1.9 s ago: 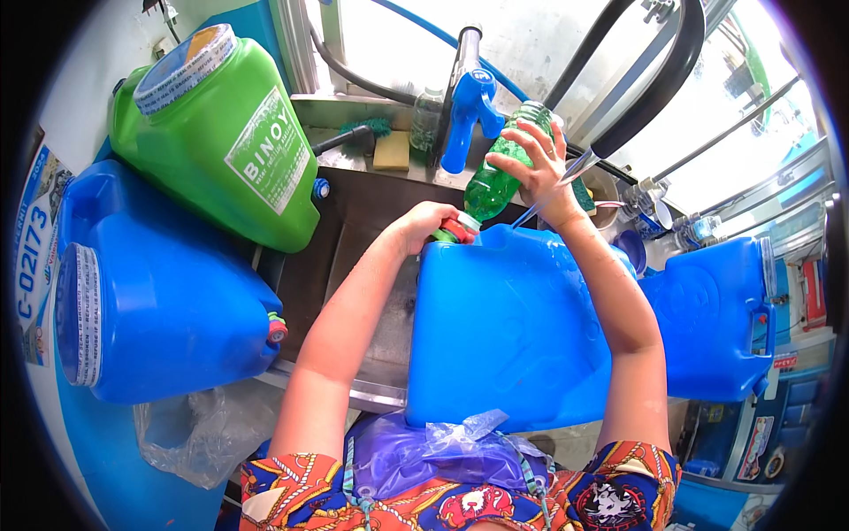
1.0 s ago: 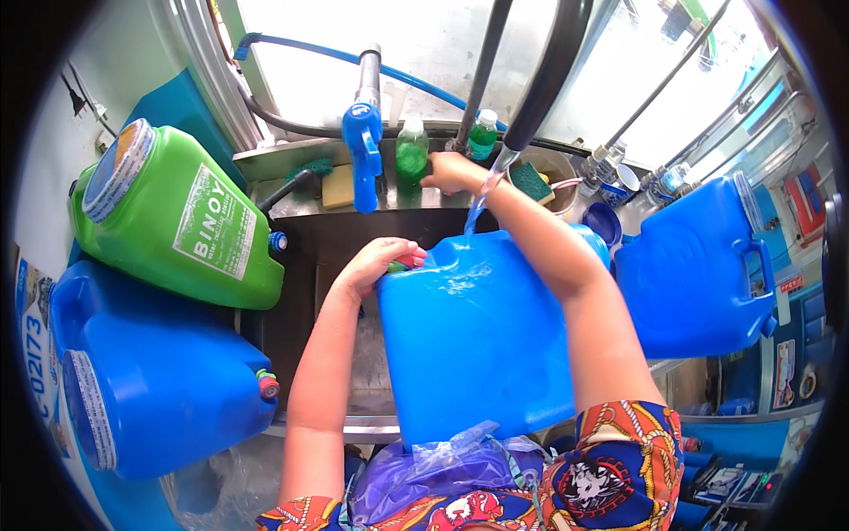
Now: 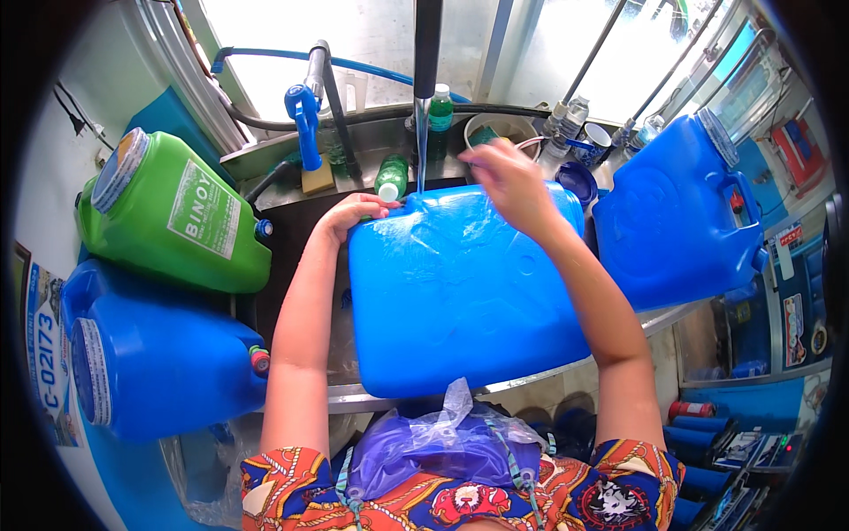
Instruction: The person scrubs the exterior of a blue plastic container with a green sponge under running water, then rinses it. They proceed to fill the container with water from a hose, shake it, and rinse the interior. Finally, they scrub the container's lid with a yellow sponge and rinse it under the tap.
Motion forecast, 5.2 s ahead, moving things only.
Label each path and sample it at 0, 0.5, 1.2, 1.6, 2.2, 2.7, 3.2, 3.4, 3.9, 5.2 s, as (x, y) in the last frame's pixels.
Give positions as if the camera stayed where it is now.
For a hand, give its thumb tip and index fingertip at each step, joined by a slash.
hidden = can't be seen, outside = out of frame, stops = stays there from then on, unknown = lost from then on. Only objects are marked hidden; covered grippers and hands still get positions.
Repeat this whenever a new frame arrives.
blue plastic water jug: (462, 285) (450, 292) (430, 290) (435, 283) (451, 299) (436, 292) (470, 291) (487, 302) stops
clear bottle of green soap: (391, 178) (380, 158) (366, 141) stops
green scrubber: (293, 158) (293, 158) (293, 158) (293, 158) (293, 158) (292, 156) (385, 197) (404, 213) stops
left hand: (385, 216)/(397, 208) (377, 226)/(388, 220) (329, 227)/(340, 225) (335, 218)/(346, 216) (393, 215)/(395, 210) (386, 192)/(399, 200) (373, 189)/(394, 193) (390, 189)/(409, 191) (393, 196)/(421, 201) (390, 190)/(418, 192)
right hand: (487, 174)/(477, 168) (374, 155)/(368, 139) (449, 189)/(444, 183) (540, 239)/(540, 231) (315, 169)/(303, 163) (306, 159)/(301, 143) (406, 212)/(374, 185) (426, 217)/(387, 202) (422, 214)/(393, 196) (411, 216)/(393, 199)

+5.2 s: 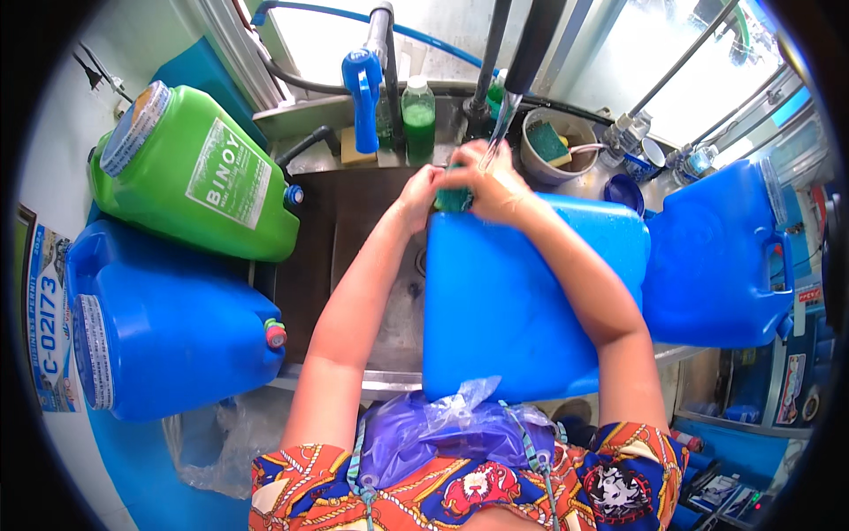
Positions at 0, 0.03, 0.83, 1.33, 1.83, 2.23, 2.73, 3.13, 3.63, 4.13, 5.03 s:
green scrubber: (455, 195) (459, 174) (482, 152) (473, 161) (468, 161) (465, 167) (469, 160) (488, 148) (476, 169) (474, 170) (484, 168)
left hand: (437, 170)/(466, 176) (441, 170)/(469, 178) (464, 190)/(472, 197) (466, 202)/(474, 188) (448, 199)/(461, 188) (448, 203)/(459, 189) (438, 189)/(459, 185) (464, 190)/(471, 190) (461, 200)/(467, 187) (450, 201)/(464, 190) (448, 199)/(467, 191)
right hand: (457, 202)/(441, 182) (460, 192)/(444, 170) (490, 175)/(472, 128) (478, 184)/(451, 150) (477, 188)/(449, 167) (478, 191)/(449, 173) (474, 192)/(449, 172) (494, 164)/(477, 129) (481, 183)/(456, 156) (483, 197)/(455, 178) (490, 199)/(459, 182)

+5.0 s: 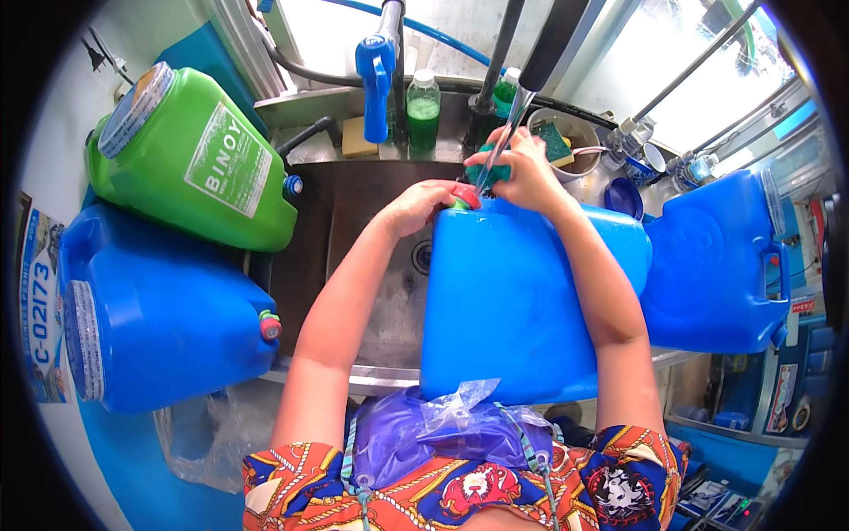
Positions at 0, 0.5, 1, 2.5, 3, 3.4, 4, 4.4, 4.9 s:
blue plastic water jug: (520, 303) (518, 303) (518, 303) (517, 303) (518, 305) (525, 305) (535, 307) (537, 309) (527, 304)
green scrubber: (488, 170) (480, 177) (471, 190) (477, 191) (478, 191) (456, 174) (465, 198) (473, 195) (484, 191)
left hand: (450, 200)/(468, 192) (451, 200)/(467, 190) (453, 201)/(463, 180) (458, 199)/(462, 184) (458, 198)/(464, 187) (462, 198)/(456, 184) (450, 209)/(441, 176) (450, 216)/(451, 176) (458, 185)/(465, 188)
right hand: (492, 201)/(462, 182) (479, 204)/(458, 184) (484, 202)/(457, 183) (487, 195)/(462, 177) (494, 199)/(462, 179) (468, 191)/(445, 178) (465, 199)/(453, 198) (465, 204)/(445, 203) (502, 208)/(464, 180)

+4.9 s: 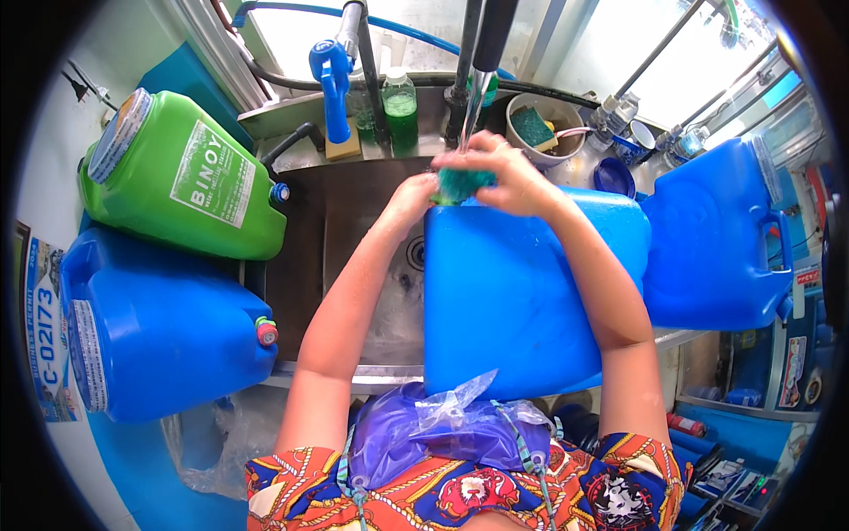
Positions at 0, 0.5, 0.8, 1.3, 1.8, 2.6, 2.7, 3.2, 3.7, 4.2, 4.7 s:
green scrubber: (464, 182) (464, 180) (456, 194) (462, 179) (473, 164) (468, 171) (467, 181) (463, 190) (461, 193) (460, 190) (464, 181)
right hand: (485, 197)/(443, 172) (477, 189)/(447, 165) (475, 195)/(445, 170) (479, 195)/(444, 169) (481, 186)/(451, 159) (474, 197)/(449, 161) (474, 197)/(449, 163) (475, 203)/(449, 170) (476, 204)/(450, 174) (471, 202)/(448, 169) (469, 206)/(446, 172)

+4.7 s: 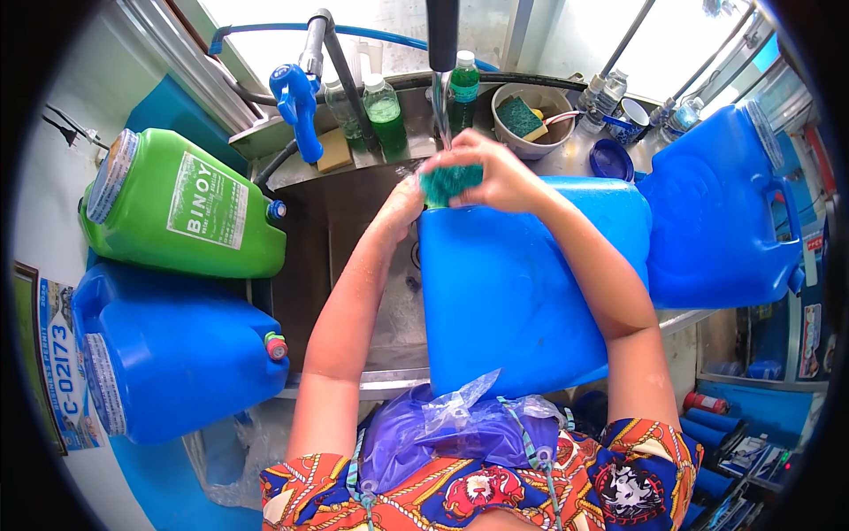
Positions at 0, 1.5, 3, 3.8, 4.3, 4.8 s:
blue plastic water jug: (520, 284) (523, 286) (477, 253) (450, 268) (421, 259) (424, 266)
clear bottle of green soap: (385, 115) (385, 115) (385, 115) (385, 115) (389, 129) (404, 115)
green scrubber: (452, 181) (465, 159) hidden hidden hidden hidden
left hand: (434, 179)/(447, 179) (435, 173)/(446, 178) (363, 243)/(383, 240) (453, 247)/(438, 233) (421, 263)/(398, 242) (440, 276)/(420, 250)
right hand: (460, 205)/(433, 173) (476, 184)/(440, 174) (558, 246)/(556, 205) (447, 258)/(450, 230) (393, 136)/(418, 96) (424, 112)/(392, 106)

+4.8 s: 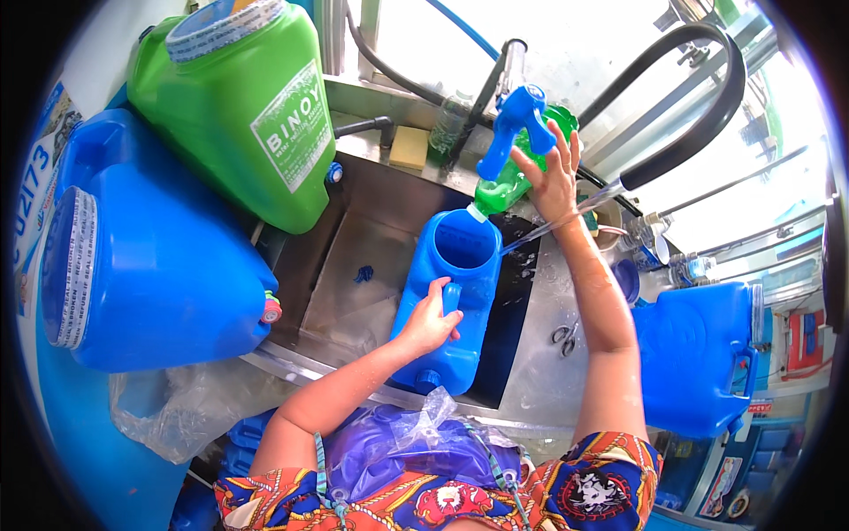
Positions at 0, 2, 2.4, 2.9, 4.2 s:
blue plastic water jug: (447, 299) (451, 302) (456, 297) (447, 296) (470, 305)
clear bottle of green soap: (520, 169) (503, 154) stops
long blue-handled brush with orange bristles: (486, 46) (486, 46) (486, 46) (486, 46) (703, 339)
left hand: (460, 314)/(450, 282) (454, 302)/(445, 274) (454, 293)/(449, 272) (449, 300)/(438, 278) (503, 311)/(480, 281)
right hand: (523, 170)/(507, 151) (487, 177)/(512, 165) (512, 254)/(511, 252) (547, 109)/(549, 97) (662, 265)/(643, 277)

